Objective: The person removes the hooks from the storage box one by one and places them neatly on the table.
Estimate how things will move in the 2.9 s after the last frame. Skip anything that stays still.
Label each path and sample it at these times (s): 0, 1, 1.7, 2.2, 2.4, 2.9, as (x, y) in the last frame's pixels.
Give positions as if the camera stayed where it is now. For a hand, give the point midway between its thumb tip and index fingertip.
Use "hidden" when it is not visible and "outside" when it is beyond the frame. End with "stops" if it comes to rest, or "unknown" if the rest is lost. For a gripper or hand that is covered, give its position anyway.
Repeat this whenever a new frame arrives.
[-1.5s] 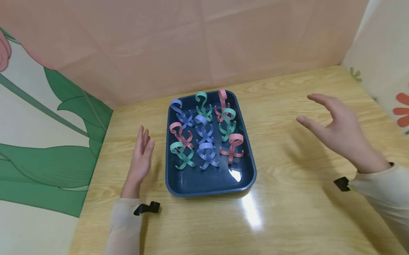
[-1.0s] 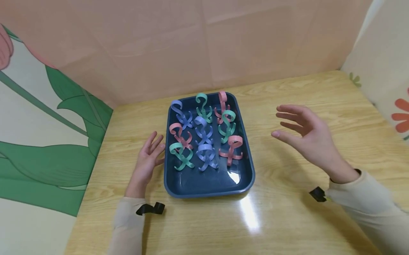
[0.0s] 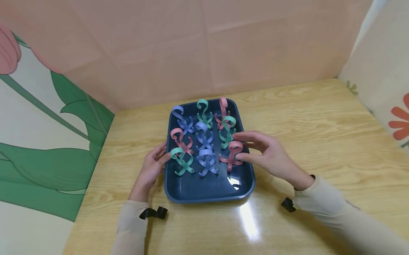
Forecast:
pink plastic hook: (233, 156) (232, 155) (233, 152) (247, 131) (257, 121) (260, 107)
right hand: (245, 146) (239, 146) (241, 142) (259, 119) (268, 107) (268, 92)

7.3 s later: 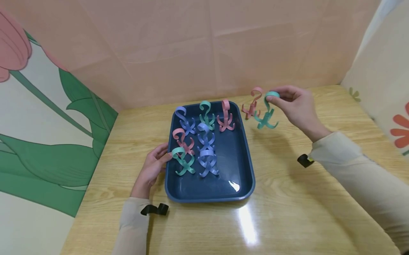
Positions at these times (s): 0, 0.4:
green plastic hook: (268, 111) (277, 106)
right hand: (277, 96) (286, 91)

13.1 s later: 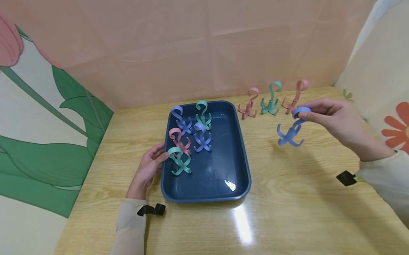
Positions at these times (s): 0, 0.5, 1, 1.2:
blue plastic hook: (293, 129) (318, 117) (328, 105) (326, 102)
right hand: (309, 112) (336, 100) (346, 88) (346, 83)

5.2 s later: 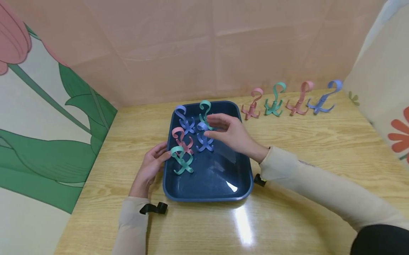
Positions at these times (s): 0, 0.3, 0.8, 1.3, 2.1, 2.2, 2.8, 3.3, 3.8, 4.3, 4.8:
blue plastic hook: (204, 138) (205, 138) (205, 138) (209, 140) (214, 138) (214, 139) (218, 141) (223, 136) (236, 125) (255, 116) (262, 119)
right hand: (214, 126) (212, 128) (212, 132) (214, 134) (218, 129) (218, 129) (222, 129) (228, 122) (245, 110) (266, 99) (272, 102)

